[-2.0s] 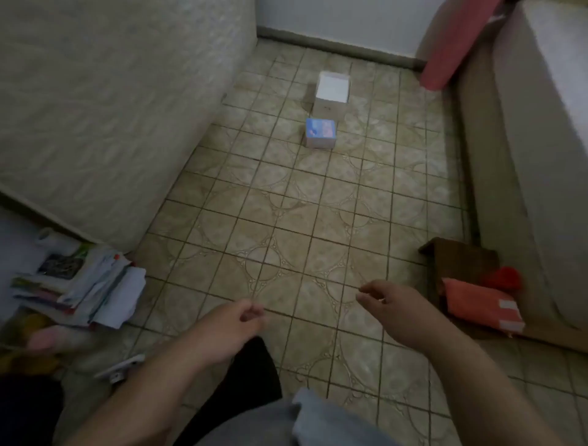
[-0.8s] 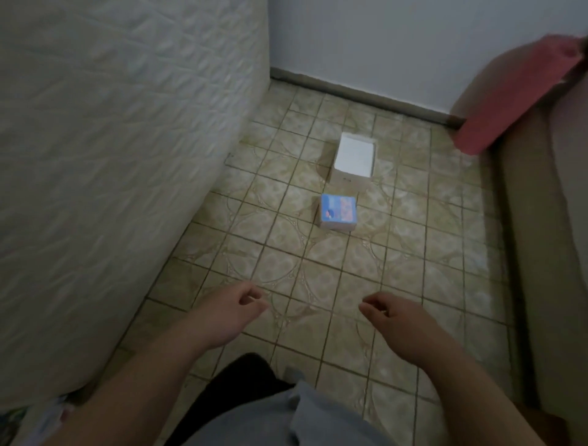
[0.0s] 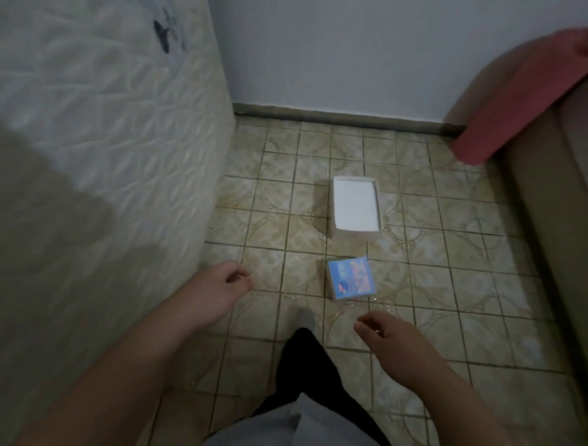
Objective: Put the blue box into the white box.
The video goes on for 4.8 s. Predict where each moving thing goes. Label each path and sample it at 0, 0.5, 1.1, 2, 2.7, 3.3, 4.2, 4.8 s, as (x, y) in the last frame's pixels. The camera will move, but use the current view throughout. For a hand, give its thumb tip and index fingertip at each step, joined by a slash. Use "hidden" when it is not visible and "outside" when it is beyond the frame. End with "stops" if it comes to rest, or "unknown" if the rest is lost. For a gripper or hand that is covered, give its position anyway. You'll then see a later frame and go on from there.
white cardboard box: (355, 207) (355, 207) (355, 207) (355, 207) (352, 206) (351, 182) (288, 114) (279, 124)
left hand: (256, 271)/(256, 270) (273, 153)/(274, 159) (292, 49)/(291, 58) (354, 152)/(356, 154) (352, 182)/(361, 178) (341, 156)/(348, 153) (263, 106)/(263, 105) (255, 121)/(253, 119)
right hand: (355, 318)/(353, 317) (347, 151)/(348, 159) (340, 84)/(341, 95) (362, 196)/(370, 202) (354, 230)/(369, 235) (363, 204)/(367, 202) (316, 117)/(315, 114) (306, 126)/(306, 123)

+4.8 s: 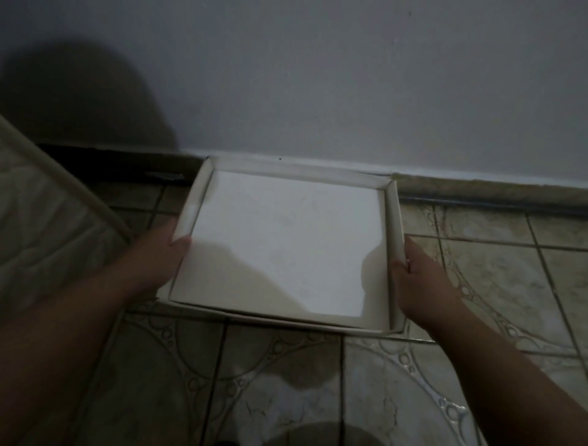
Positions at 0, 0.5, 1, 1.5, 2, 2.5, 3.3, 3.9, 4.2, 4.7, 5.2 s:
white cardboard box: (285, 246) (284, 250) (291, 236) stops
blue printed box: hidden hidden hidden hidden hidden hidden hidden hidden hidden (316, 193) (285, 231)
left hand: (189, 235)/(188, 220) (192, 243)/(190, 229) (415, 198)/(409, 176) unknown
right hand: (395, 257)/(388, 236) (384, 258)/(381, 232) outside unknown

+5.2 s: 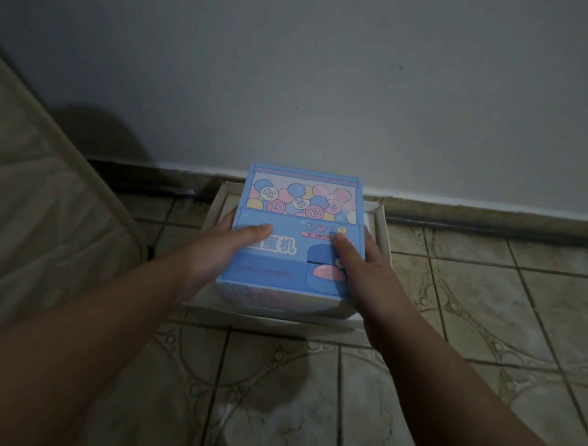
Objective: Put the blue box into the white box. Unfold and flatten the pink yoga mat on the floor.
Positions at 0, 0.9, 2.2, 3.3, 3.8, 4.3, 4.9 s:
blue printed box: (294, 237) (295, 247) (329, 230) (329, 230) hidden hidden hidden
left hand: (270, 228)/(273, 216) (271, 253)/(256, 237) unknown
right hand: (336, 233)/(335, 221) (357, 248)/(371, 240) unknown

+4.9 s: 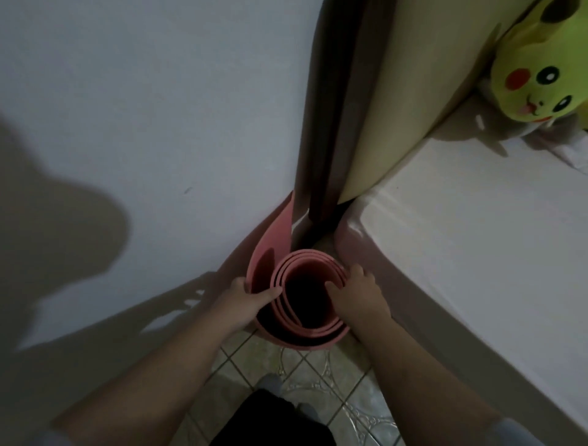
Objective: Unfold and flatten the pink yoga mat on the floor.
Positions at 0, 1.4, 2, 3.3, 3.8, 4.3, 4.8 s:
pink yoga mat: (299, 290) outside outside outside outside outside outside
left hand: (286, 287)/(254, 285) outside unknown
right hand: (326, 281)/(350, 270) outside unknown

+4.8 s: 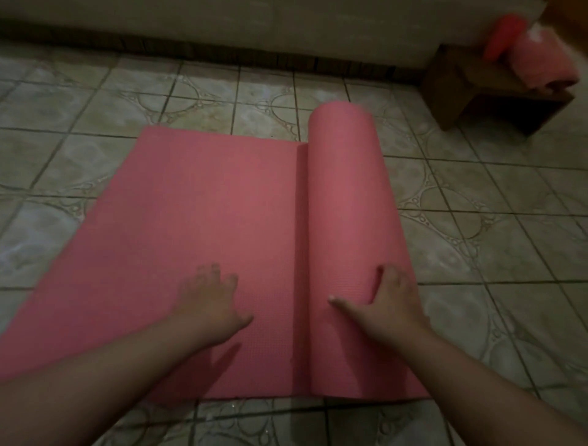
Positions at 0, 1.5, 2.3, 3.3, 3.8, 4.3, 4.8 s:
pink yoga mat: (248, 257) (261, 260) (258, 263) (217, 266) (248, 263) (233, 271) (255, 272)
left hand: (253, 311)/(236, 265) (242, 373)/(227, 291) (254, 357)/(232, 281) (262, 366)/(250, 289) (257, 362)/(246, 289) (215, 358)/(197, 286) (268, 362)/(257, 283)
right hand: (329, 296)/(381, 265) (407, 304)/(443, 258) (408, 292)/(437, 265) (285, 320)/(325, 249) (388, 311)/(449, 258) (375, 307)/(418, 247) (380, 315)/(439, 271)

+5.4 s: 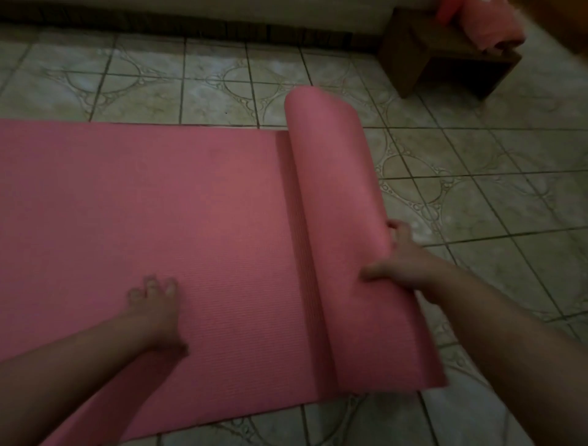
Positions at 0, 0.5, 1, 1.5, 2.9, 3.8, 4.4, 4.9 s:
pink yoga mat: (211, 257) (233, 252) (213, 253) (230, 249) (244, 243) (243, 243) (254, 245) (258, 247)
left hand: (197, 341)/(169, 274) (248, 356)/(232, 270) (218, 359)/(201, 272) (251, 334)/(222, 258) (225, 330)/(198, 253) (244, 333)/(222, 254) (241, 327)/(207, 260) (266, 339)/(253, 260)
right hand: (360, 277)/(386, 223) (374, 273)/(437, 232) (357, 258)/(379, 214) (362, 269)/(423, 231) (394, 276)/(398, 204) (393, 275)/(420, 208) (438, 268)/(471, 218) (399, 289)/(427, 228)

